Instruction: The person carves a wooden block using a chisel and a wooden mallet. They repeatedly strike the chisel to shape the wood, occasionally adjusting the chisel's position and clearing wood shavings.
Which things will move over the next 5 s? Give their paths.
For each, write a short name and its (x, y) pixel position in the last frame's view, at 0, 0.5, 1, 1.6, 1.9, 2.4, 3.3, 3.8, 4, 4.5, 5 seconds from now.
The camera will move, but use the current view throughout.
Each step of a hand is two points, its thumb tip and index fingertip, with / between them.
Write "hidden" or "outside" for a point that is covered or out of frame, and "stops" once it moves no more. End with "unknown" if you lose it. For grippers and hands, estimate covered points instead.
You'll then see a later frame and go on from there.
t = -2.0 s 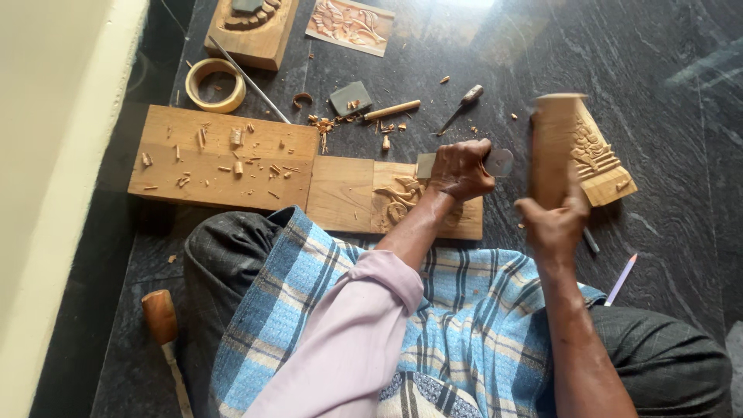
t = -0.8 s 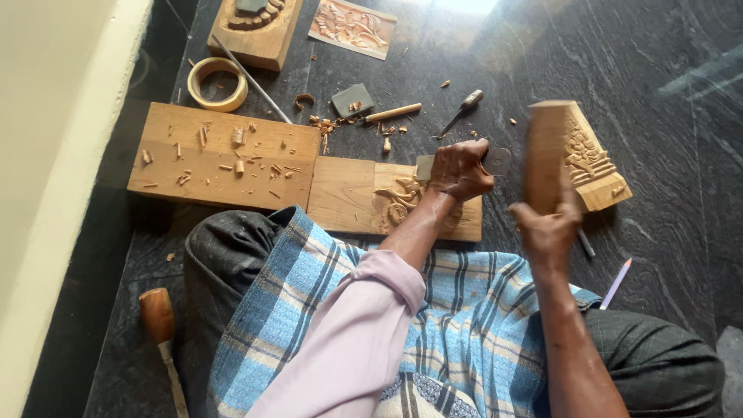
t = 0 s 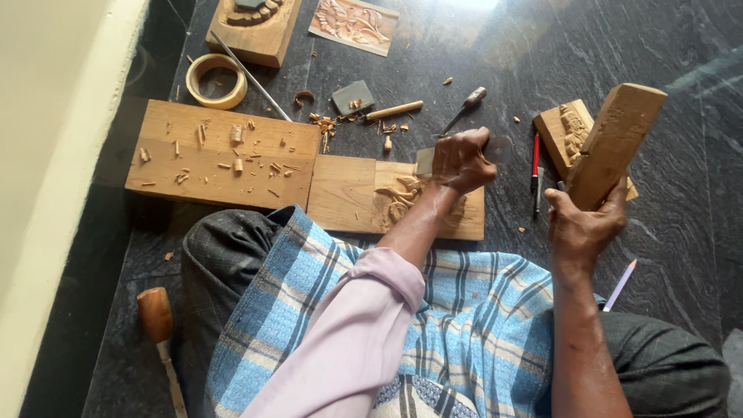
rectangular wooden mallet: (611, 152) (530, 156) (539, 159) (529, 157) (526, 157) (555, 148) (520, 151) (521, 150) (586, 132) (567, 134) (545, 138)
wide flat metal chisel blade: (464, 156) (461, 154) (463, 158) (460, 154) (458, 155) (456, 156) (452, 153) stops
left hand: (493, 150)/(483, 151) (489, 149)/(479, 150) (485, 154)/(478, 154) (482, 148)/(476, 150) (484, 150)/(477, 151) (482, 148)/(474, 152) (478, 146)/(472, 149) (475, 146)/(470, 151) (470, 150)/(465, 154) stops
right hand: (549, 188)/(600, 160) (508, 200)/(555, 149) (523, 196)/(563, 162) (522, 197)/(571, 149) (509, 204)/(557, 151) (519, 189)/(571, 147) (504, 197)/(553, 144) (513, 192)/(554, 150) (521, 184)/(558, 149) (512, 185)/(561, 143) (507, 191)/(548, 149)

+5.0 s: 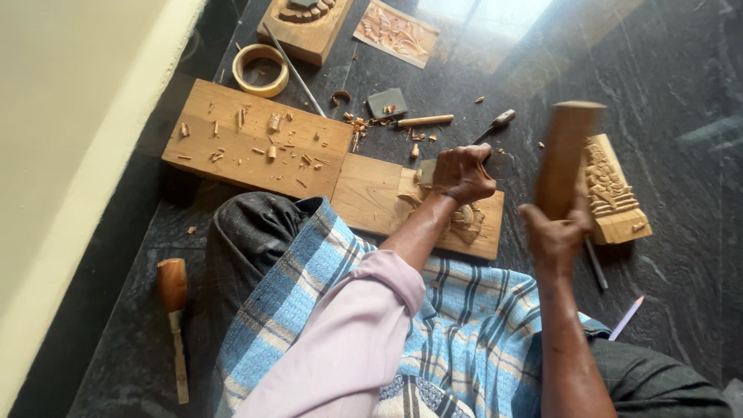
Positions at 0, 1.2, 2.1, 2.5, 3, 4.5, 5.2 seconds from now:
rectangular wooden mallet: (564, 164) (529, 175) (612, 169) (621, 165) (522, 176) (513, 212) (508, 210)
wide flat metal chisel blade: (467, 170) (461, 168) (497, 207) (459, 174) (454, 175) (403, 154) (417, 155)
left hand: (487, 166)/(483, 167) (483, 162)/(481, 163) (523, 212)/(516, 211) (486, 168)/(479, 173) (483, 168)/(476, 175) (427, 158)/(423, 142) (431, 178)/(433, 178)
right hand: (523, 210)/(567, 174) (505, 216)/(552, 175) (548, 200)/(604, 175) (554, 200)/(608, 178) (517, 217)/(555, 172) (490, 245)/(517, 237) (488, 242)/(512, 236)

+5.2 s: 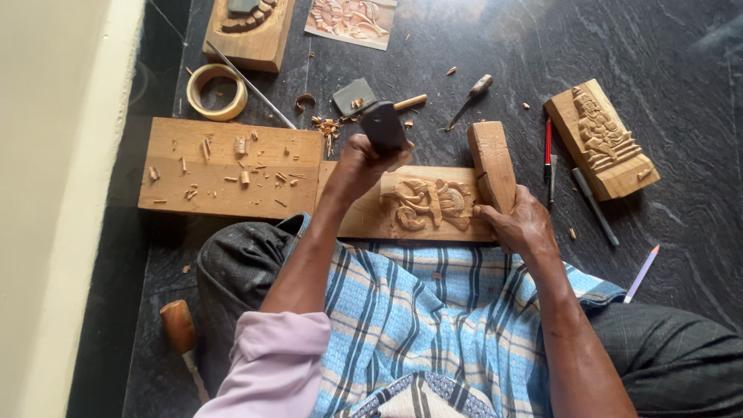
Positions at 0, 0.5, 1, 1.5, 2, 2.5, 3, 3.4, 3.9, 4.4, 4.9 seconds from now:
rectangular wooden mallet: (493, 170) (491, 168) (493, 163) (489, 165) (493, 159) (490, 156) (492, 155) (490, 156) (519, 123) (519, 90) (470, 126)
wide flat metal chisel blade: (385, 135) (399, 149) (402, 144) (373, 118) (383, 121) (402, 139) (407, 142) (410, 146) (413, 154) (414, 158) (416, 163)
left hand: (404, 155)/(407, 155) (411, 168)/(410, 164) (414, 164)/(411, 165) (394, 135)/(393, 136) (399, 142)/(399, 143) (413, 159)/(410, 160) (416, 161)/(412, 163) (418, 162)/(412, 164) (414, 166)/(409, 169) (411, 169)/(409, 173) (409, 172)/(407, 181)
right hand: (476, 207)/(502, 195) (477, 206)/(504, 194) (477, 202)/(504, 190) (475, 203)/(504, 189) (478, 199)/(506, 183) (476, 197)/(508, 180) (479, 194)/(507, 179) (476, 195)/(506, 180) (497, 174)/(531, 149) (525, 145)/(566, 106) (501, 166)/(524, 123)

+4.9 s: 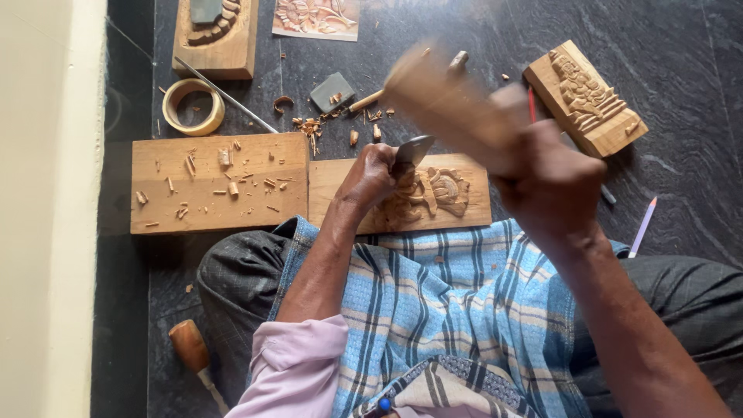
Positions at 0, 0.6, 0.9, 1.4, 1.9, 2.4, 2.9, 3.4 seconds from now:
rectangular wooden mallet: (459, 114) (522, 117) (516, 119) (532, 107) (457, 131) (523, 114) (517, 119) (466, 140)
wide flat metal chisel blade: (409, 157) (393, 144) (396, 146) (409, 149) (404, 160) (392, 139) (405, 144) (409, 155)
left hand: (403, 167)/(402, 177) (402, 156)/(391, 169) (401, 160)/(391, 171) (408, 161)/(411, 167) (401, 171)/(405, 178) (401, 155)/(390, 163) (410, 159)/(399, 159) (411, 163)/(415, 158)
right hand: (495, 152)/(514, 105) (507, 174)/(560, 123) (503, 175)/(556, 123) (517, 165)/(576, 118) (491, 155)/(509, 108) (513, 174)/(574, 112) (508, 173)/(566, 116) (501, 166)/(527, 115)

